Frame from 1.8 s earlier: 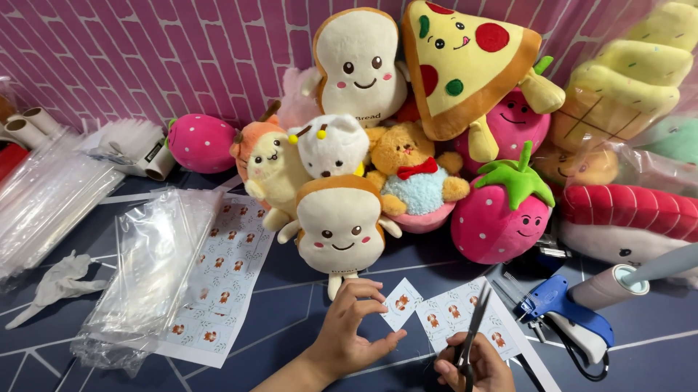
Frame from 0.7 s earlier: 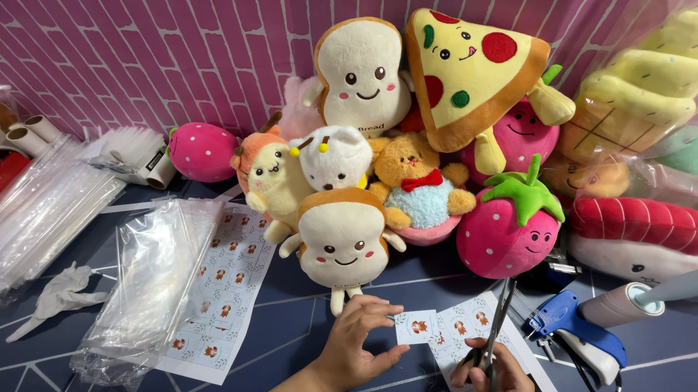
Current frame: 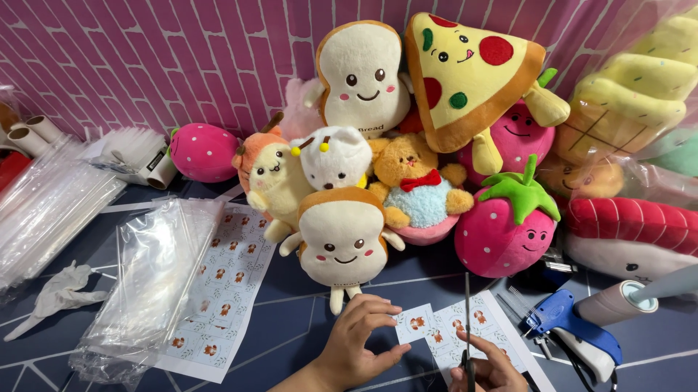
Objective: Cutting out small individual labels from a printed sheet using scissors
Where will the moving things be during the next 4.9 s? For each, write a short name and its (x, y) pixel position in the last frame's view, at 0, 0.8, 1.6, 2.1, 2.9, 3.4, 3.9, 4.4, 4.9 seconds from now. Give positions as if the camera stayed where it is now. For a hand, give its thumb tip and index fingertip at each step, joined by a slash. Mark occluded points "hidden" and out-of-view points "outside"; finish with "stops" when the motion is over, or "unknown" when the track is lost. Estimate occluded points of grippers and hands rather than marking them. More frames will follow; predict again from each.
small square bear label: (416, 323) (415, 329) (406, 318) (405, 321) (419, 333) (418, 332) (395, 312) (408, 314) (410, 316)
black-handled scissors: (468, 346) (486, 337) hidden hidden outside outside stops
left hand: (410, 347)/(393, 324) (408, 347)/(392, 324) (409, 343)/(395, 318) (409, 347)/(394, 318) (410, 350)/(397, 323) (407, 343)/(405, 311) (394, 329)/(378, 305) (397, 327)/(384, 307) (397, 325)/(384, 310)
right hand: (449, 369)/(456, 337) (505, 377)/(518, 373) unknown

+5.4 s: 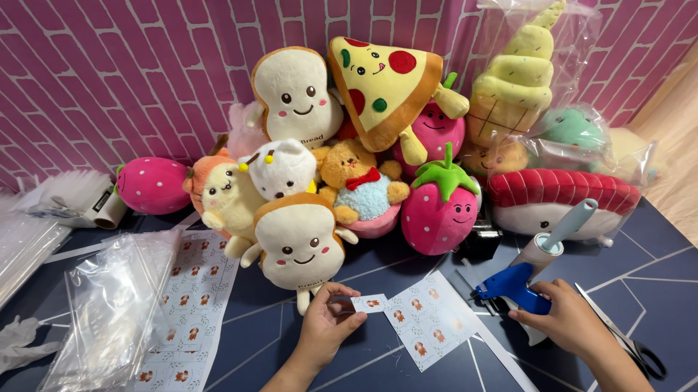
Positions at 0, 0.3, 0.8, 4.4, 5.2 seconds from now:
small square bear label: (370, 304) (368, 309) (374, 313) (356, 315) (357, 309)
blue and white tagging gun: (517, 291) (542, 294) (518, 287) (460, 303) (464, 295)
left hand: (363, 315)/(350, 297) (365, 321)/(351, 297) (367, 321)/(352, 293) (350, 296)/(350, 299) (358, 310)/(355, 296)
right hand: (511, 312)/(529, 290) (535, 316)/(553, 311) (506, 301)/(502, 291) (445, 320)/(457, 305) (452, 314)/(466, 297)

